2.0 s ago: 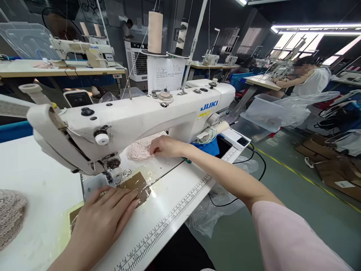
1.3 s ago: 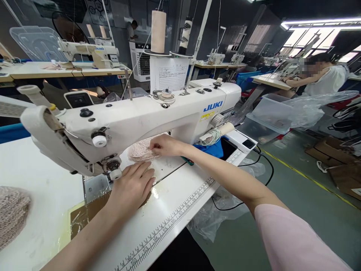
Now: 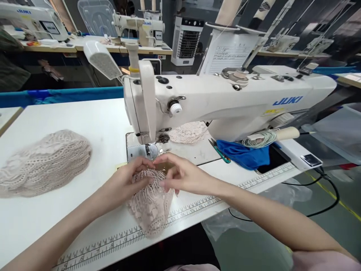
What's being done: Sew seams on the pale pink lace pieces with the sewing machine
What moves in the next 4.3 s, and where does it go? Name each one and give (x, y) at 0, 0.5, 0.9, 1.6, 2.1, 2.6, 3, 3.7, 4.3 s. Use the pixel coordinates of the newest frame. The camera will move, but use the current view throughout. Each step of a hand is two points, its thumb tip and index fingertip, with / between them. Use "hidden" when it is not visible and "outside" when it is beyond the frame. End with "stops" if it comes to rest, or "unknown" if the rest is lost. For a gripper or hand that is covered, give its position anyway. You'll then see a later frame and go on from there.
pale pink lace piece: (150, 202) (147, 195) (148, 195) (148, 195) (150, 193) (155, 183) (156, 179) (155, 176) (154, 174)
left hand: (154, 175)/(154, 168) (142, 174)/(140, 171) (142, 175)/(141, 177) (141, 181)/(146, 180) (144, 169)/(141, 166) (155, 176)/(154, 162) (155, 175)/(154, 159) (155, 171)/(152, 157) (154, 169)/(152, 156)
right hand: (159, 184)/(155, 164) (151, 170)/(150, 173) (152, 171)/(149, 172) (157, 188)/(162, 196) (153, 160)/(152, 166) (162, 157)/(156, 160) (157, 161)/(158, 159) (156, 158)/(156, 155) (157, 157)/(156, 153)

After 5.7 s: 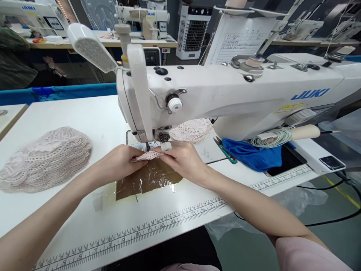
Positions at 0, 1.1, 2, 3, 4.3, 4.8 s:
pale pink lace piece: (149, 155) (148, 164) (145, 156) (145, 158) (140, 148) (135, 146)
left hand: (148, 160)/(144, 168) (143, 176)/(155, 168) (141, 165)/(151, 156) (146, 175)/(153, 168) (146, 172)/(152, 162) (145, 167)/(150, 159)
right hand: (160, 153)/(155, 156) (161, 172)/(161, 176) (163, 157)/(158, 163) (159, 164)/(156, 168) (154, 164)/(153, 159) (154, 160)/(152, 156)

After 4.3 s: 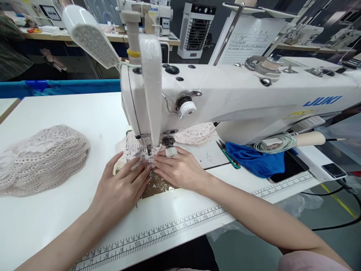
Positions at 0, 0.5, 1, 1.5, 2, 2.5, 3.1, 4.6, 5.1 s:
pale pink lace piece: (141, 151) (136, 148) (136, 145) (135, 141) (143, 169) (150, 176) (155, 176) (153, 165) (152, 164)
left hand: (147, 176)/(153, 166) (146, 171)/(151, 162) (147, 167)/(151, 158) (141, 164)/(146, 152) (137, 169)/(140, 163) (143, 171)/(152, 162) (152, 172)/(154, 162) (142, 178)/(152, 167) (143, 173)/(154, 165)
right hand: (156, 168)/(154, 162) (156, 164)/(153, 159) (156, 160)/(156, 158) (156, 160)/(156, 157) (154, 171)/(155, 173) (157, 164)/(157, 156) (157, 163)/(155, 153) (164, 171)/(157, 175) (165, 169)/(156, 174)

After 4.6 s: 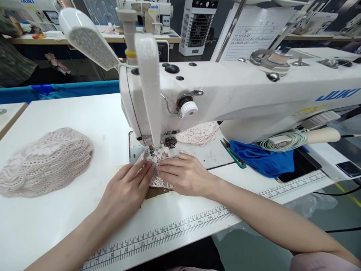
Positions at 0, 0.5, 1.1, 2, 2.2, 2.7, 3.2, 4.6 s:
pale pink lace piece: (156, 166) (155, 165) (152, 163) (150, 158) (146, 154) (146, 154) (143, 148) (136, 169)
left hand: (145, 179)/(154, 168) (146, 174)/(156, 166) (147, 174)/(155, 167) (156, 181)/(154, 166) (155, 176)/(153, 161) (154, 181)/(153, 166) (151, 174)/(152, 159) (160, 199)/(167, 197)
right hand: (167, 171)/(160, 176) (167, 170)/(159, 174) (162, 172)/(158, 172) (161, 170)/(156, 168) (161, 167)/(155, 164) (162, 169)/(156, 165) (161, 162)/(155, 158) (160, 166)/(155, 162)

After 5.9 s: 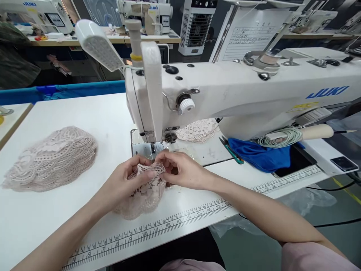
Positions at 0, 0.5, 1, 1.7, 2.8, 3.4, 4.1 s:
pale pink lace piece: (143, 190) (147, 187) (145, 187) (146, 188) (147, 193) (148, 195) (139, 176)
left hand: (152, 171)/(149, 169) (157, 171)/(156, 175) (152, 175)/(145, 176) (150, 175)/(138, 186) (148, 185)/(160, 179) (147, 188)/(157, 188) (150, 175)/(155, 167)
right hand: (162, 175)/(155, 166) (157, 178)/(156, 168) (157, 169)/(158, 168) (158, 170)/(155, 171) (162, 192)/(164, 194) (161, 195)/(160, 195) (155, 162)/(156, 164)

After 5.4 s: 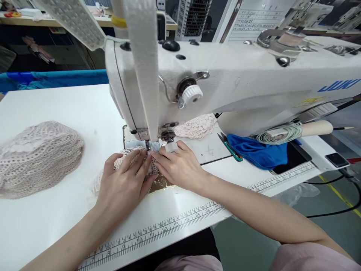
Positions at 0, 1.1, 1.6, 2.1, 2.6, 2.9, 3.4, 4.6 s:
pale pink lace piece: (133, 169) (133, 170) (133, 161) (137, 158) (135, 157) (132, 159) (131, 159) (126, 152)
left hand: (152, 171)/(154, 155) (151, 174)/(151, 158) (129, 171)/(133, 177) (148, 160)/(148, 155) (148, 169)/(148, 169) (148, 172)/(152, 166) (147, 171)/(153, 163) (145, 170)/(153, 159)
right hand: (156, 160)/(155, 154) (158, 159)/(154, 153) (152, 177)/(149, 168) (155, 154)/(150, 152) (159, 161)/(157, 163) (164, 164)/(160, 169) (164, 162)/(159, 166) (156, 164)/(153, 159)

